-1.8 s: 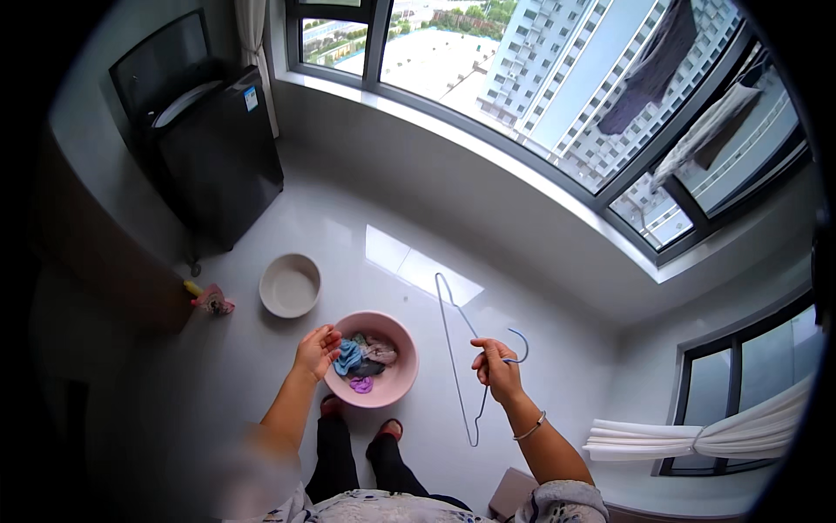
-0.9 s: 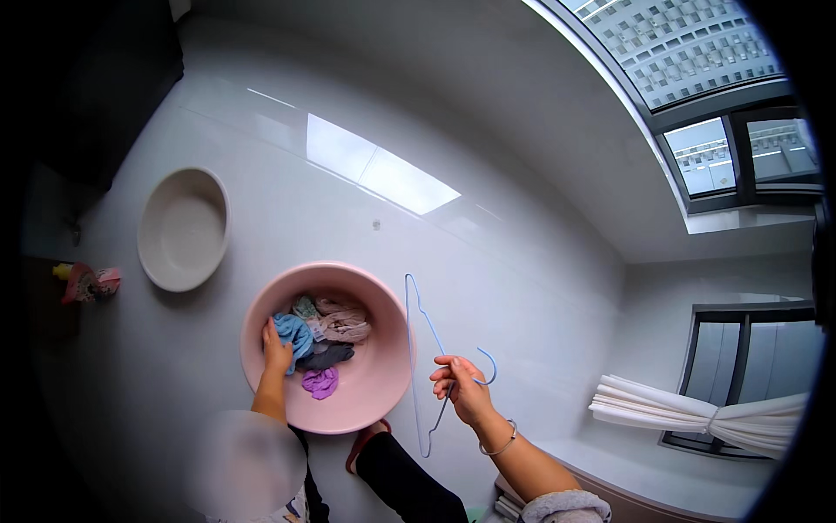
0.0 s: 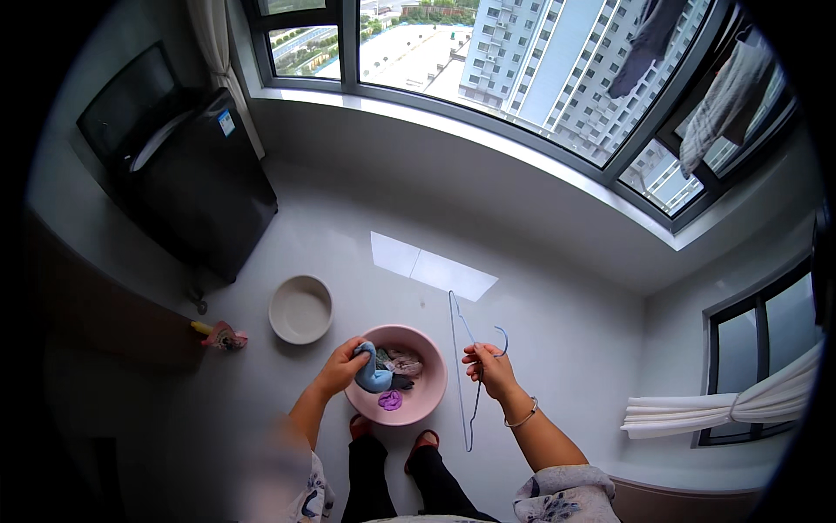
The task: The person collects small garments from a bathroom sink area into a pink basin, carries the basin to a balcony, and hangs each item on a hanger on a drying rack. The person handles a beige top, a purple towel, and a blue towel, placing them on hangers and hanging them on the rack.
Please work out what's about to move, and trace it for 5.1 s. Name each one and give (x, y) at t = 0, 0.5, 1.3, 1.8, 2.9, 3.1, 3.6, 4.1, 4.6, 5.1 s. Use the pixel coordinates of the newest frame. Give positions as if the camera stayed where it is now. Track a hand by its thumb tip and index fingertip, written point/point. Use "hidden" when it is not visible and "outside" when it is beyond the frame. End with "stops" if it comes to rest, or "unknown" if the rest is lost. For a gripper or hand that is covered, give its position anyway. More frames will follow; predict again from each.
blue wire hanger: (474, 366) (457, 359) (624, 333) (654, 364) (534, 338) (536, 358) (615, 460) (441, 475) (465, 360) (423, 350)
blue towel: (370, 371) (398, 390) (515, 386) (536, 381) (406, 358) (406, 364) (434, 399) (342, 314) (273, 381) (364, 365)
left hand: (370, 355)/(373, 352) (423, 334)/(417, 325) (396, 394)/(399, 387) (485, 353)/(486, 358) (321, 315)/(317, 312) (301, 281)/(298, 289) (255, 239)/(269, 214) (351, 299)/(310, 253) (265, 349)/(245, 330) (436, 354)/(434, 339)
right hand: (478, 344)/(468, 352) (419, 357)/(417, 336) (629, 324)/(614, 324) (667, 378)/(650, 369) (507, 347)/(506, 349) (521, 342)/(516, 349) (626, 481)/(598, 464) (487, 487)/(406, 444) (524, 300)/(483, 307) (464, 307)/(433, 313)

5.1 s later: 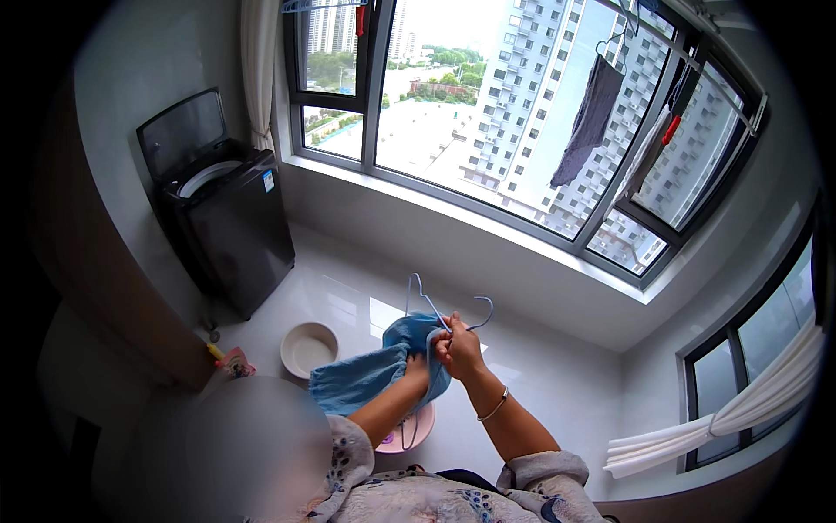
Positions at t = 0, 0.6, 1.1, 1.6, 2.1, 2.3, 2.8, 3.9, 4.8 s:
blue wire hanger: (432, 340) (486, 350) (494, 356) (491, 351) (506, 340) (512, 273) (443, 256) (508, 270) (484, 273)
blue towel: (385, 366) (460, 383) (444, 388) (447, 382) (484, 392) (465, 363) (431, 334) (478, 351) (440, 346)
left hand: (438, 355)/(437, 348) (425, 356)/(426, 339) (420, 329)/(423, 334) (405, 313)/(403, 286) (440, 335)/(423, 334) (412, 298)/(391, 303) (362, 295)/(343, 305) (392, 290)/(363, 295) (373, 277)/(374, 276)
right hand: (459, 313)/(440, 319) (516, 315)/(490, 322) (528, 331)/(500, 339) (519, 322)/(490, 336) (541, 307)/(519, 311) (604, 318)/(598, 318) (520, 299)/(512, 297) (589, 323)/(615, 308) (550, 349)/(542, 361)

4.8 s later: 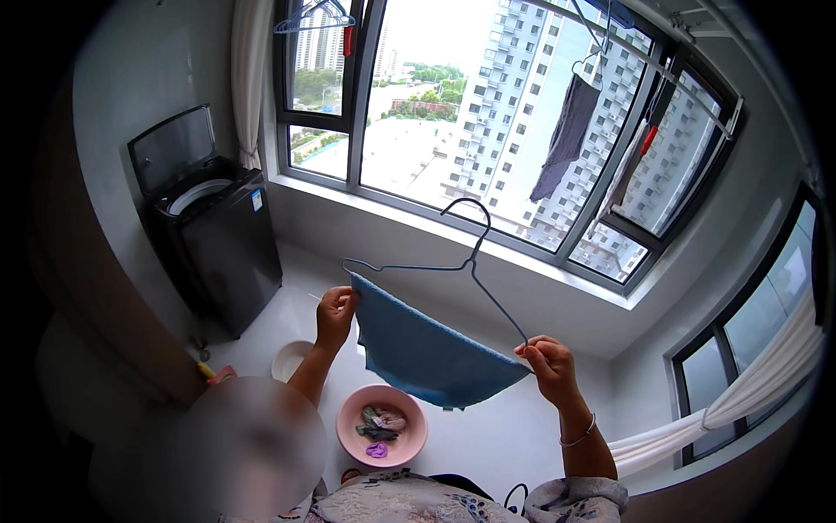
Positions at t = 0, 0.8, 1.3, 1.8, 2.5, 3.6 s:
blue wire hanger: (461, 281) (469, 282) (502, 266) (456, 259) (483, 313) (580, 313)
blue towel: (425, 353) (423, 361) (455, 347) (428, 349) (438, 382) (528, 401)
left hand: (356, 292)/(356, 291) (369, 258)/(351, 235) (382, 273)/(360, 279) (352, 286)/(329, 297) (384, 297)/(359, 300) (487, 298)/(477, 304)
right hand: (529, 347)/(522, 360) (533, 357)/(515, 364) (582, 323)/(584, 323) (531, 321)/(529, 323) (544, 378)/(535, 380) (633, 393)/(619, 396)

